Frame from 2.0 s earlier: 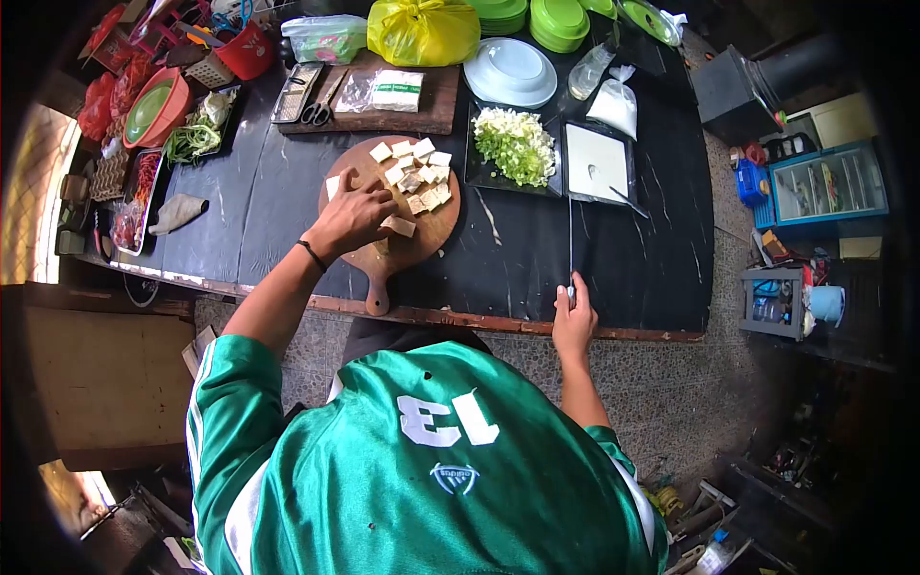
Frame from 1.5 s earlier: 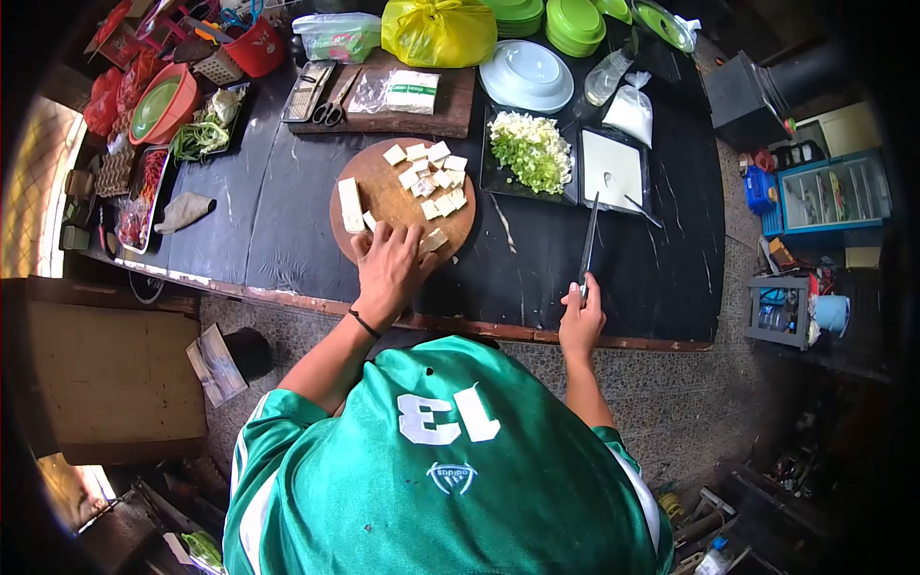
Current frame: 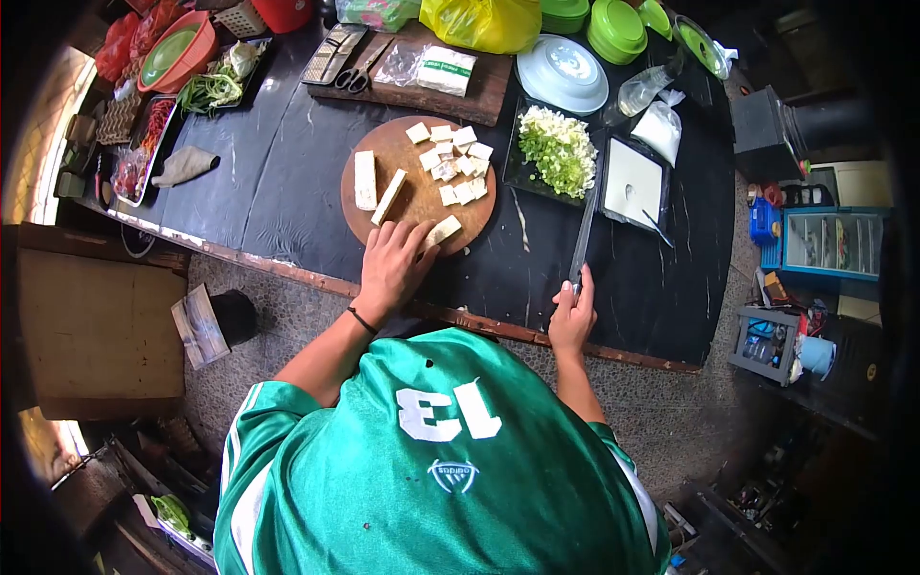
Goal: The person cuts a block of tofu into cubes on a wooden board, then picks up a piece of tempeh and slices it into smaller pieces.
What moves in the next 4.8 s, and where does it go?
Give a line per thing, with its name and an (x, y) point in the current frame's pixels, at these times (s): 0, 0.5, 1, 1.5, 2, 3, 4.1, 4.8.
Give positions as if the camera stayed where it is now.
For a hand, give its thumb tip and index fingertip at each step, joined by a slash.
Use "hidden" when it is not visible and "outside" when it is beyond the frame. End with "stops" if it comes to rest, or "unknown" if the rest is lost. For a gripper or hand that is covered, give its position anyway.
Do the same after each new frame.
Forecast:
kitchen knife: (584, 237) (564, 245) (502, 239) (460, 241) (453, 243) (443, 241) (488, 237) (452, 253)
pale tofu strip: (438, 234) (430, 229) (421, 224) (428, 225) stops
left hand: (432, 250)/(431, 224) (429, 249)/(423, 221) (423, 240)/(418, 211) (432, 231)/(424, 209) (432, 223)/(422, 209) (430, 219)/(426, 220) (427, 240)/(422, 216) (427, 237)/(420, 219)
right hand: (565, 283)/(581, 264) (557, 288)/(571, 263) (511, 291)/(518, 258) (471, 292)/(474, 254) (463, 295)/(467, 253) (452, 297)/(454, 252) (491, 288)/(499, 247) (467, 306)/(466, 266)

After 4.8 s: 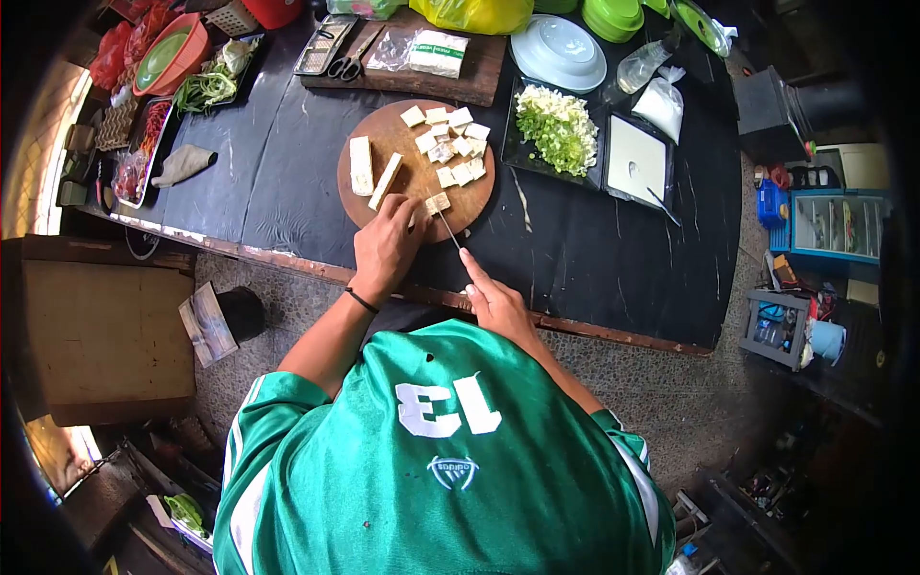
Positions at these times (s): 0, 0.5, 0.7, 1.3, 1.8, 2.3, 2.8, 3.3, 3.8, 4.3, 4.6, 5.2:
kitchen knife: (451, 234) (447, 232) (445, 232) (441, 224) (444, 227) (437, 232) (433, 232) (431, 232) (432, 230) (439, 219) (449, 221) (436, 237)
pale tofu strip: (430, 207) (427, 209) (426, 211) (421, 211) (413, 218) (417, 210) (416, 211) (414, 211) (415, 211) (411, 214) (410, 215) (418, 211)
left hand: (426, 220)/(418, 201) (429, 218)/(420, 204) (428, 220)/(420, 204) (427, 221)/(419, 203) (413, 232)/(402, 211) (414, 222)/(407, 205) (414, 222)/(406, 206) (414, 222)/(408, 205) (412, 222)/(406, 206) (413, 223)/(405, 206) (410, 229)/(399, 207) (415, 223)/(407, 207)
right hand: (469, 289)/(465, 247) (463, 288)/(460, 245) (462, 288)/(458, 245) (459, 277)/(454, 233) (464, 284)/(459, 241) (456, 289)/(451, 246) (451, 289)/(446, 245) (450, 288)/(444, 244) (451, 285)/(444, 243) (464, 274)/(455, 232) (471, 277)/(464, 236) (458, 290)/(451, 248)

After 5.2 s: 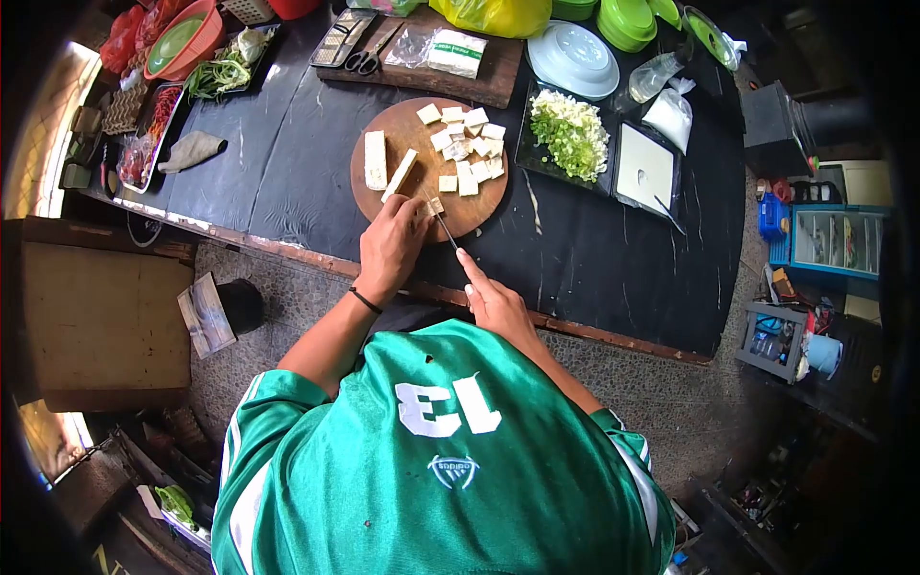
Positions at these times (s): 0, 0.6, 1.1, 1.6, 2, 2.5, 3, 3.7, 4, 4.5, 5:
kitchen knife: (448, 234) (447, 234) (445, 232) (442, 231) (443, 231) (443, 229) (538, 217) (595, 239) (596, 239) (592, 251) (593, 247)
pale tofu strip: (431, 208) (429, 210) (429, 210) (427, 211) (426, 211) (430, 211) (434, 210) (445, 200) (448, 194) (452, 185) (440, 154)
left hand: (427, 219)/(421, 203) (427, 221)/(417, 203) (425, 221)/(417, 205) (425, 220)/(418, 204) (425, 220)/(419, 205) (425, 220)/(419, 206) (437, 217)/(427, 203) (451, 209)/(443, 193) (448, 212)/(444, 196) (451, 194)/(453, 169) (448, 161)/(448, 139)
right hand: (468, 289)/(463, 246) (466, 288)/(461, 246) (466, 288)/(459, 247) (462, 287)/(458, 244) (461, 287)/(456, 244) (460, 285)/(456, 241) (536, 275)/(552, 238) (583, 283)/(603, 259) (583, 283)/(605, 260) (589, 293)/(605, 273) (588, 289)/(604, 272)

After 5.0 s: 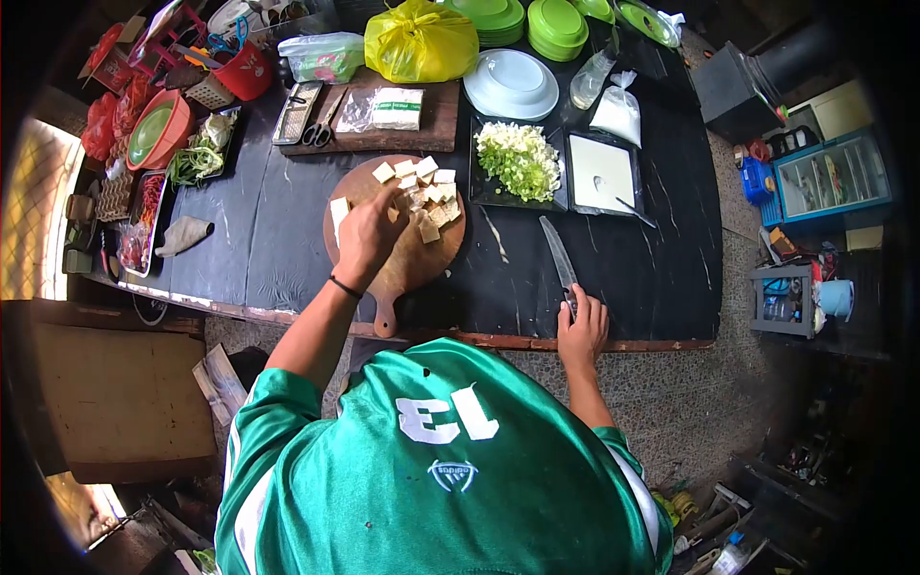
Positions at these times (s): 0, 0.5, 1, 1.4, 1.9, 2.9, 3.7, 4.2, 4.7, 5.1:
kitchen knife: (561, 263) (561, 261) (550, 254) (549, 251) (549, 251) (493, 248) (406, 269) (401, 268) stops
pale tofu strip: (364, 236) (364, 236) (369, 226) (380, 232) (389, 242) (389, 256) stops
left hand: (404, 214)/(400, 195) (404, 182)/(400, 158) (370, 243)/(362, 219) (379, 251)/(378, 232) (388, 253)/(386, 237) (389, 257)/(381, 230) (389, 245)/(382, 240) (392, 246)/(389, 252) (391, 247)/(388, 249) (390, 246)/(385, 236)
right hand: (564, 304)/(576, 284) (564, 303)/(575, 283) (557, 298)/(565, 278) (555, 295)/(564, 277) (556, 294)/(564, 276) (506, 300)/(509, 275) (419, 315)/(419, 276) (412, 319)/(413, 279) stops

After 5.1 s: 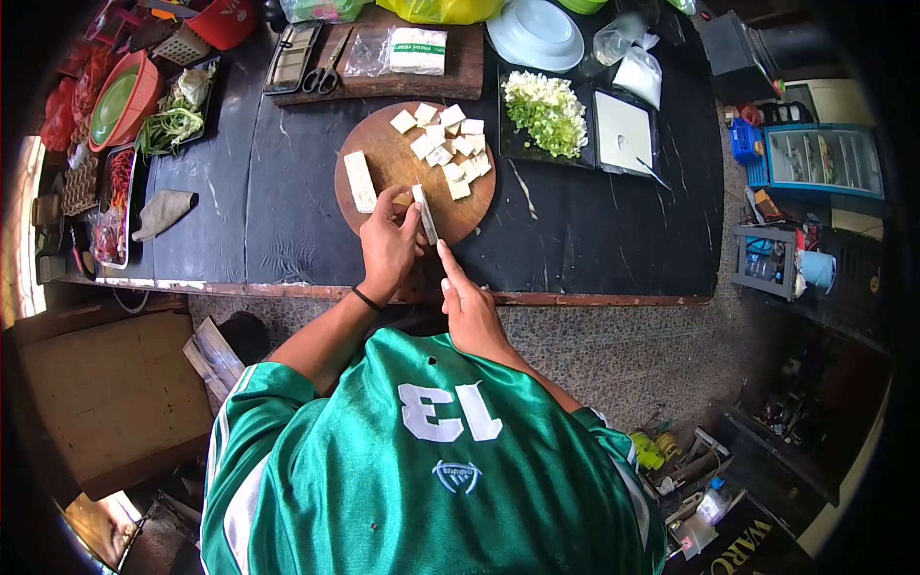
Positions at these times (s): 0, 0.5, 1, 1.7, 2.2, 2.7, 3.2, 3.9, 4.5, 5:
kitchen knife: (433, 230) (434, 231) (433, 230) (428, 224) (428, 219) (427, 220) (430, 228) (437, 236) (556, 214) (553, 218)
pale tofu strip: (424, 214) (425, 215) (425, 214) (422, 213) (423, 210) (423, 210) (426, 217) (441, 219) (444, 224) (450, 225)
thin tofu slice: hidden hidden hidden hidden hidden hidden hidden (417, 219) (404, 191) (402, 189)
left hand: (418, 205)/(410, 194) (419, 205)/(411, 186) (419, 205)/(411, 189) (417, 206)/(410, 190) (417, 205)/(411, 188) (418, 205)/(410, 188) (417, 207)/(410, 191) (413, 212)/(403, 181) (422, 229)/(442, 200) (449, 239)/(440, 211)
right hand: (444, 283)/(443, 241) (445, 288)/(444, 243) (445, 286)/(444, 241) (438, 275)/(439, 232) (438, 270)/(437, 229) (435, 266)/(435, 227) (442, 276)/(441, 237) (454, 273)/(449, 234) (552, 257)/(560, 225) (555, 265)/(561, 231)

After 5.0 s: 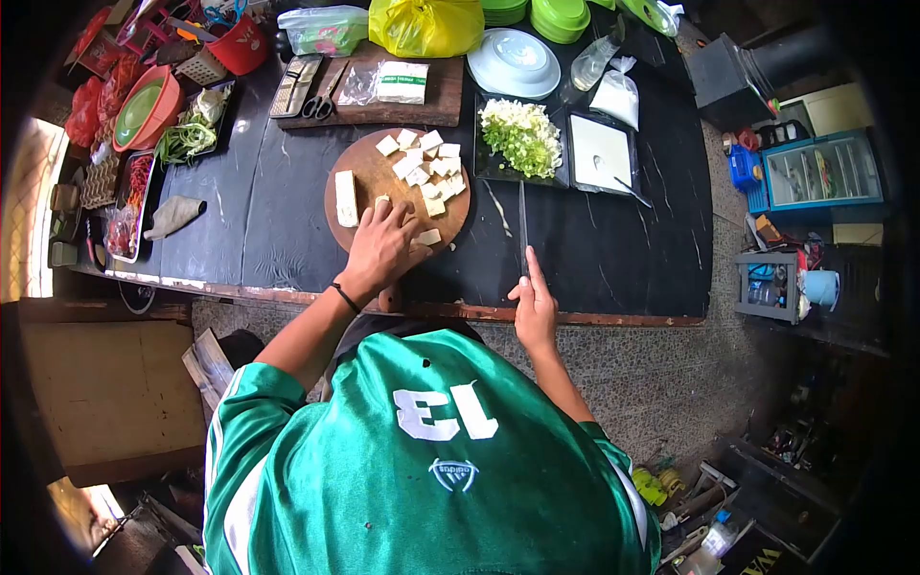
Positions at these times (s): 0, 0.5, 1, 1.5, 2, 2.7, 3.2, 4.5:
kitchen knife: (523, 233) (471, 247) (445, 256) (437, 249) (443, 230) (437, 254) stops
left hand: (424, 251)/(416, 226) (422, 244)/(406, 229) (418, 247)/(408, 233) (417, 248)/(409, 232) (418, 256)/(401, 237) (415, 246)/(401, 231) stops
right hand: (526, 278)/(531, 245) (497, 287)/(489, 251) (474, 299)/(460, 264) (462, 291)/(449, 255) (471, 273)/(456, 234) (471, 299)/(456, 262) stops

